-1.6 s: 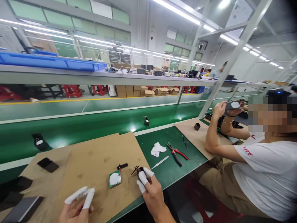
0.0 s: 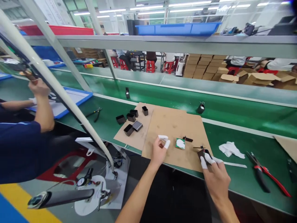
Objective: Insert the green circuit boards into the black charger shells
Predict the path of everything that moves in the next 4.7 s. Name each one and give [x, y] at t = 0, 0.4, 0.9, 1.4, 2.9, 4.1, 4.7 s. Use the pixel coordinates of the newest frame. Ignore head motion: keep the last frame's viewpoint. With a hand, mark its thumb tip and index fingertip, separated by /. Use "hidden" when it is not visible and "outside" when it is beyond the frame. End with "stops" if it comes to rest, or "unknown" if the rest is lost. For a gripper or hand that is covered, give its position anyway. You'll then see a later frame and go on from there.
black charger shell with board inside: [204, 156] [201, 155] [208, 148] [207, 148] [211, 149] [160, 104] [160, 104]
left hand: [170, 141]/[167, 139] [170, 142]/[167, 140] [171, 140]/[167, 138] [172, 141]/[168, 139] [172, 140]/[167, 138] [170, 140]/[172, 139] [173, 156]/[176, 155]
right hand: [204, 161]/[206, 157] [202, 160]/[207, 156] [203, 156]/[207, 150] [203, 156]/[205, 150] [207, 159]/[208, 156] [183, 154]/[177, 148] [182, 164]/[178, 162]

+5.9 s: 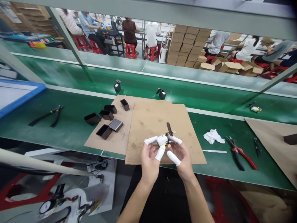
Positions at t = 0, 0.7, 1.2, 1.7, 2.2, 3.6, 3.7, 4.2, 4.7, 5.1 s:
green circuit board with plug cap: [164, 139] [170, 144] [154, 152] [167, 169] [179, 180] [182, 181] [183, 184] [180, 179] [179, 180] [178, 174]
left hand: [164, 146]/[158, 140] [124, 147]/[117, 143] [152, 157]/[146, 148] [162, 180]/[161, 165] [184, 198]/[177, 170] [192, 203]/[180, 172] [193, 205]/[181, 173] [181, 193]/[181, 175] [178, 188]/[183, 197] [179, 183]/[182, 175]
right hand: [167, 152]/[170, 137] [164, 153]/[169, 141] [148, 157]/[152, 146] [168, 174]/[163, 165] [183, 183]/[181, 176] [189, 190]/[189, 180] [190, 189]/[190, 183] [188, 189]/[188, 179] [195, 182]/[191, 186] [188, 179]/[184, 173]

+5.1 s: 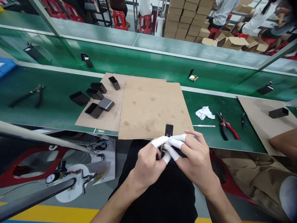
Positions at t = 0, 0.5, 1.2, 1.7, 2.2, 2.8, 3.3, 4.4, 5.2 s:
green circuit board with plug cap: [166, 146] [160, 121] [152, 88] [151, 87] [156, 89] [159, 93] [160, 93] [160, 94] [156, 92]
green circuit board with plug cap: [194, 77] [194, 77] [177, 73] [170, 72] [164, 91] [164, 91] [164, 95] [165, 94] [166, 99]
left hand: [164, 150]/[166, 142] [162, 123]/[156, 115] [148, 85]/[150, 86] [149, 85]/[150, 85] [157, 92]/[156, 85] [159, 91]/[160, 87] [161, 92]/[161, 89] [161, 91]/[161, 93] [156, 89]/[156, 92]
right hand: [173, 146]/[169, 141] [169, 121]/[163, 116] [176, 76]/[180, 73] [166, 75]/[169, 72] [160, 98]/[162, 85] [161, 100]/[161, 88] [161, 99]/[162, 87] [162, 98]/[162, 90] [157, 101]/[158, 87]

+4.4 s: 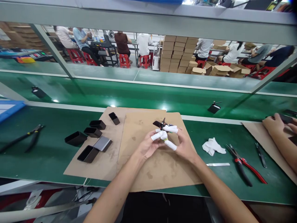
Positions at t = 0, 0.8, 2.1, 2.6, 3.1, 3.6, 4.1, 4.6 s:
green circuit board with plug cap: [163, 134] [159, 132] [159, 135] [162, 141] [169, 141] [151, 178] [166, 161] [166, 163]
black charger shell: [88, 154] [88, 154] [88, 154] [88, 154] [88, 154] [88, 154] [88, 154] [106, 209]
left hand: [164, 133]/[164, 133] [159, 129]/[159, 130] [157, 134]/[158, 131] [157, 139]/[162, 135] [168, 153]/[162, 143] [138, 211]/[140, 191] [87, 160]/[72, 154] [109, 211]/[83, 213]

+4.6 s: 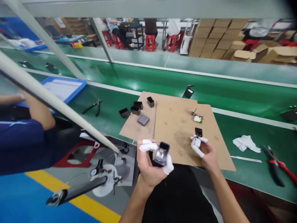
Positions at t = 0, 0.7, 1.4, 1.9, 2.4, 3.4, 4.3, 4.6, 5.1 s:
green circuit board with plug cap: [196, 142] [196, 143] [204, 155] [229, 187] [214, 187] [205, 184] [202, 182] [201, 182] [205, 184]
black charger shell: [161, 154] [175, 168] [180, 167] [191, 174] [190, 178] [188, 180] stops
left hand: [165, 155]/[156, 150] [180, 164]/[172, 170] [188, 184]/[175, 157] [198, 190]/[192, 160] [210, 203]/[198, 163] [212, 206]/[197, 164] [212, 209]/[195, 163] [212, 209]/[195, 163] [206, 199]/[198, 164]
right hand: [192, 146]/[196, 139] [192, 150]/[197, 138] [201, 162]/[206, 148] [245, 220]/[227, 169] [219, 217]/[214, 169] [206, 208]/[208, 171] [201, 201]/[206, 171] [200, 201]/[204, 172] [204, 206]/[207, 170]

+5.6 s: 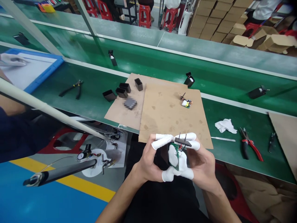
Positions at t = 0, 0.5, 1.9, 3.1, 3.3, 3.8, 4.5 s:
green circuit board with plug cap: [174, 156] [175, 156] [172, 149] hidden hidden hidden hidden
black charger shell: [163, 156] [164, 156] [167, 157] [173, 140] [176, 142] [174, 139] [173, 136]
left hand: [180, 175]/[170, 139] [177, 170]/[171, 139] [152, 143]/[170, 142] [168, 145]/[165, 132] [175, 151]/[167, 137] [174, 147]/[164, 134] [167, 147]/[169, 141]
right hand: [171, 170]/[177, 147] [171, 170]/[177, 148] [173, 165]/[178, 145] [185, 143]/[182, 132] [186, 141]/[182, 132] [184, 144]/[180, 131] [170, 148]/[189, 125]

